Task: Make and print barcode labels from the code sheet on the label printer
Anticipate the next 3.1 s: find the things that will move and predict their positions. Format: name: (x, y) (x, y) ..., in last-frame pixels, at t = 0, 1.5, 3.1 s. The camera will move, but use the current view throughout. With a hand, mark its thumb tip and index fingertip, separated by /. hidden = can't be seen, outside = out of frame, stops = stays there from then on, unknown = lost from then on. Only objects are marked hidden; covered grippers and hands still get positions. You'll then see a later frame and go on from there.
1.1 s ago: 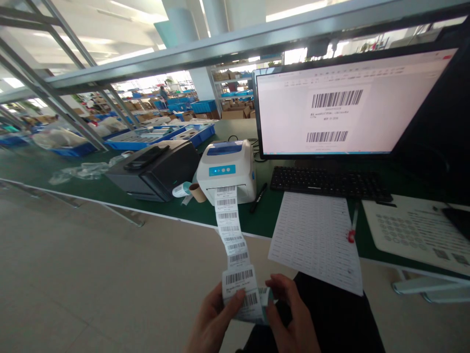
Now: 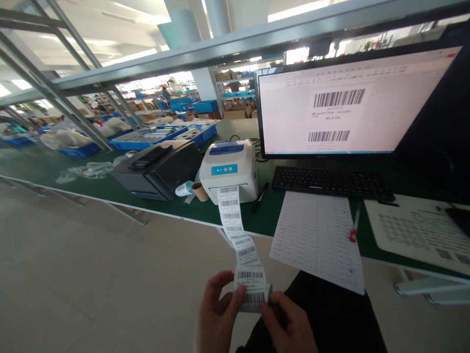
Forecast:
printed barcode label strip: (246, 256) (246, 257) (239, 266)
left hand: (245, 283)/(234, 275) (243, 296)/(253, 290) (252, 320)/(257, 306)
right hand: (262, 303)/(261, 314) (263, 311)/(266, 300) (264, 320)/(265, 299)

